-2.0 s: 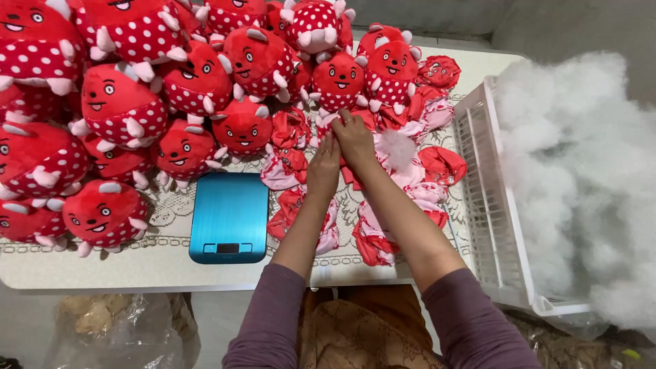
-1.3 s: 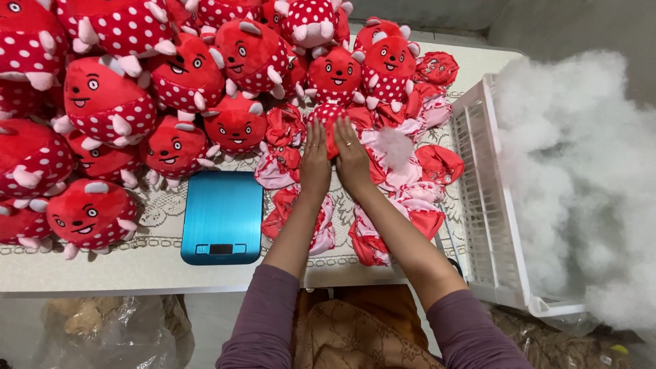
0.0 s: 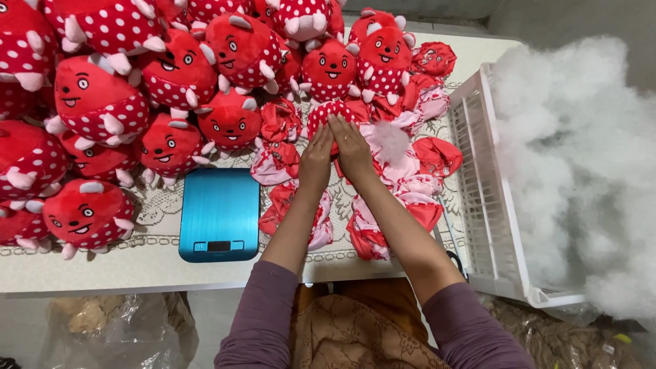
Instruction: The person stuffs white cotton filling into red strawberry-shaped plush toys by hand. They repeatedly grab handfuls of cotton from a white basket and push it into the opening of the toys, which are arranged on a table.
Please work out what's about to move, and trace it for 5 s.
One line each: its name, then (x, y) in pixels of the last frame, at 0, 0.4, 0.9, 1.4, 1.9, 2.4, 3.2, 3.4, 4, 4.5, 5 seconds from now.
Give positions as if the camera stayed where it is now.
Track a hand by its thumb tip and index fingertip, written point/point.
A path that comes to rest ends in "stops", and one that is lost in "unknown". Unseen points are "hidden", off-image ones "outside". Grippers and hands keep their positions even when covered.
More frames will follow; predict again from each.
small white cotton tuft: (388, 141) (388, 141) (388, 141) (388, 141) (388, 141) (388, 141) (388, 141) (385, 129) (375, 132) (403, 133) (395, 143)
left hand: (330, 143)/(334, 130) (335, 146)/(337, 142) (328, 141)/(328, 139) (329, 144)/(329, 140) (320, 140)/(322, 125) (325, 142)/(332, 129) (351, 147)/(334, 115) (350, 139)/(342, 113) (367, 136)/(370, 127) (361, 131)/(353, 130) (342, 143)/(342, 116)
right hand: (340, 136)/(328, 117) (337, 135)/(329, 123) (336, 141)/(326, 125) (335, 138)/(328, 124) (336, 137)/(326, 122) (339, 135)/(333, 130) (364, 134)/(357, 114) (384, 146)/(391, 111) (376, 130)/(374, 116) (395, 141)/(396, 125) (341, 138)/(340, 120)

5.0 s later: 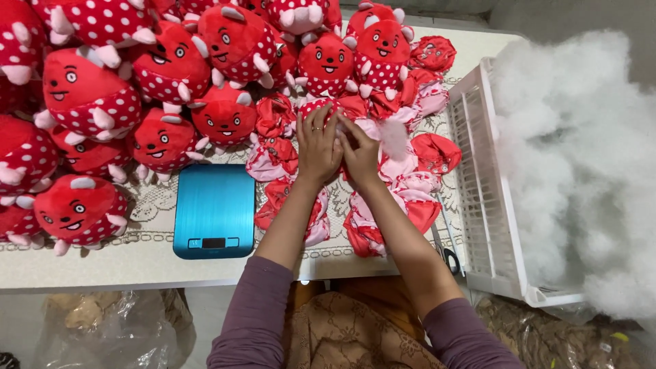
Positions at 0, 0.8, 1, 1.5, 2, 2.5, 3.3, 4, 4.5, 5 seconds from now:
left hand: (337, 139)/(338, 111) (320, 134)/(323, 120) (325, 134)/(323, 113) (326, 135)/(322, 113) (324, 136)/(321, 115) (321, 148)/(323, 111) (322, 140)/(328, 119) (320, 139)/(327, 118) (334, 141)/(327, 114) (367, 140)/(381, 116)
right hand: (337, 134)/(335, 115) (328, 144)/(324, 141) (329, 135)/(328, 128) (333, 126)/(324, 111) (330, 124)/(327, 114) (340, 117)/(328, 108) (330, 104)/(332, 109) (328, 113)/(331, 113) (331, 135)/(327, 118) (385, 145)/(390, 127)

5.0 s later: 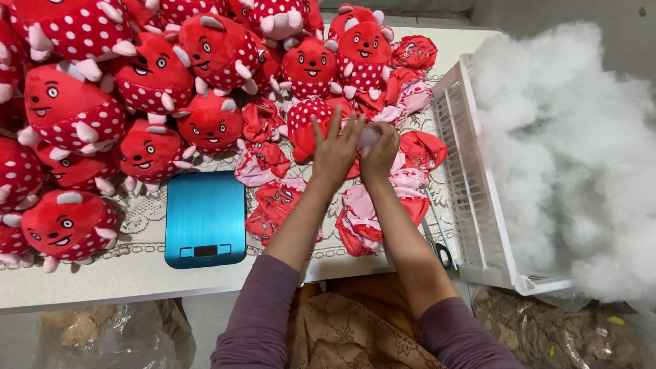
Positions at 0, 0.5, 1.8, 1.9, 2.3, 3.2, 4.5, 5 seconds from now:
small white cotton tuft: (368, 136) (362, 135) (339, 140) (332, 143) (336, 145) (391, 140) stops
left hand: (354, 139)/(366, 116) (351, 131)/(358, 111) (335, 138)/(332, 125) (325, 139)/(323, 124) (328, 143)/(330, 125) (326, 146)/(321, 120) (313, 137)/(307, 118) (315, 153)/(314, 117)
right hand: (373, 144)/(376, 126) (365, 143)/(367, 127) (325, 148)/(331, 120) (319, 145)/(320, 124) (326, 144)/(330, 125) (325, 150)/(326, 126) (316, 134)/(317, 131) (311, 124)/(308, 101)

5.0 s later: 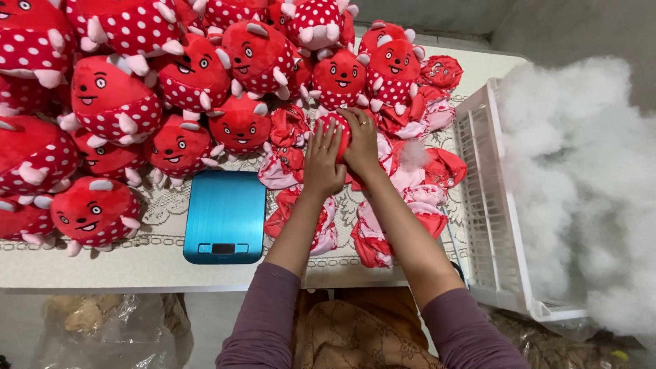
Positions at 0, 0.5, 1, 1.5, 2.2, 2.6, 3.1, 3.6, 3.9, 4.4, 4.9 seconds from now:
small white cotton tuft: (414, 155) (414, 155) (414, 155) (414, 155) (414, 155) (413, 151) (343, 154) hidden hidden hidden hidden
left hand: (339, 162)/(343, 126) (328, 152)/(338, 125) (330, 150)/(339, 129) (325, 148)/(330, 126) (333, 151)/(336, 122) (346, 165)/(346, 126) (336, 149)/(333, 127) stops
right hand: (338, 133)/(338, 111) (341, 132)/(342, 118) (334, 124)/(330, 108) (338, 139)/(328, 118) (342, 148)/(340, 119) (393, 156)/(400, 127) (346, 157)/(342, 152) (344, 134)/(341, 121) (335, 128)/(337, 111) (341, 148)/(342, 115) (331, 127)/(324, 113)

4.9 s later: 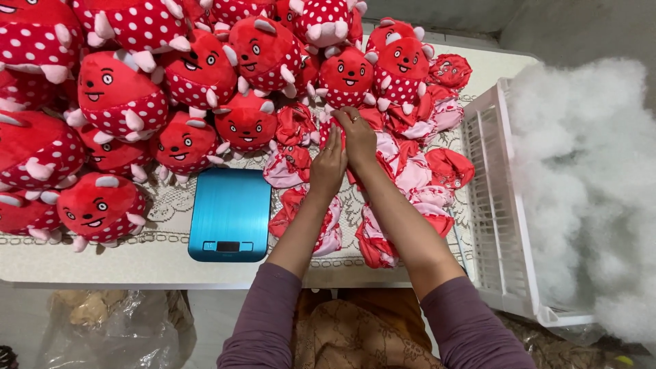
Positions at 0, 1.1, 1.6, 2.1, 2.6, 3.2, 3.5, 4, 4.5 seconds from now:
red polka-dot plush toy: (333, 131) (335, 129) (343, 134) stops
left hand: (345, 149)/(341, 130) (334, 146)/(342, 126) (336, 150)/(340, 128) (339, 147)/(345, 127) (340, 152)/(345, 143) (341, 157)/(346, 143) (337, 147)/(341, 142) (339, 148)/(344, 135) (333, 148)/(339, 140)
right hand: (338, 126)/(331, 112) (340, 126)/(344, 124) (353, 154)/(357, 127) (351, 153)/(350, 147) (359, 152)/(352, 131) (359, 155)/(352, 141) (352, 152)/(349, 142) (354, 151)/(347, 137) (353, 150)/(347, 136)

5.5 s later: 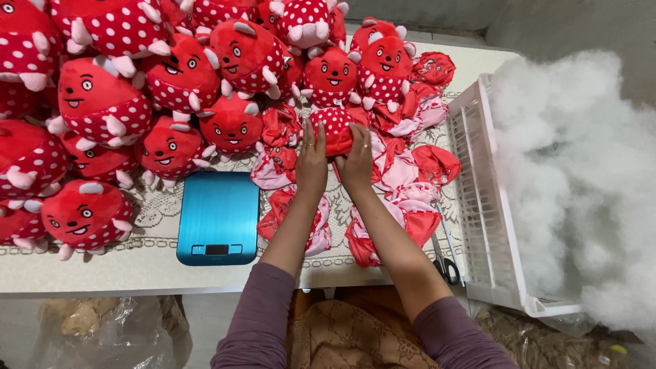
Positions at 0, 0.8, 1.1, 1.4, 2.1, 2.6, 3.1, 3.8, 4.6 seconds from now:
left hand: (318, 151)/(321, 123) (327, 150)/(331, 130) (330, 151)/(335, 132) (326, 148)/(329, 131) (327, 148)/(330, 134) (327, 148)/(330, 133) (315, 146)/(317, 122) (321, 147)/(324, 122) (323, 150)/(335, 131)
right hand: (339, 147)/(350, 125) (338, 146)/(334, 129) (341, 145)/(339, 140) (333, 150)/(326, 125) (329, 136)/(330, 126) (329, 133)/(333, 132) (339, 150)/(339, 127) (333, 146)/(332, 140) (340, 128)/(345, 109)

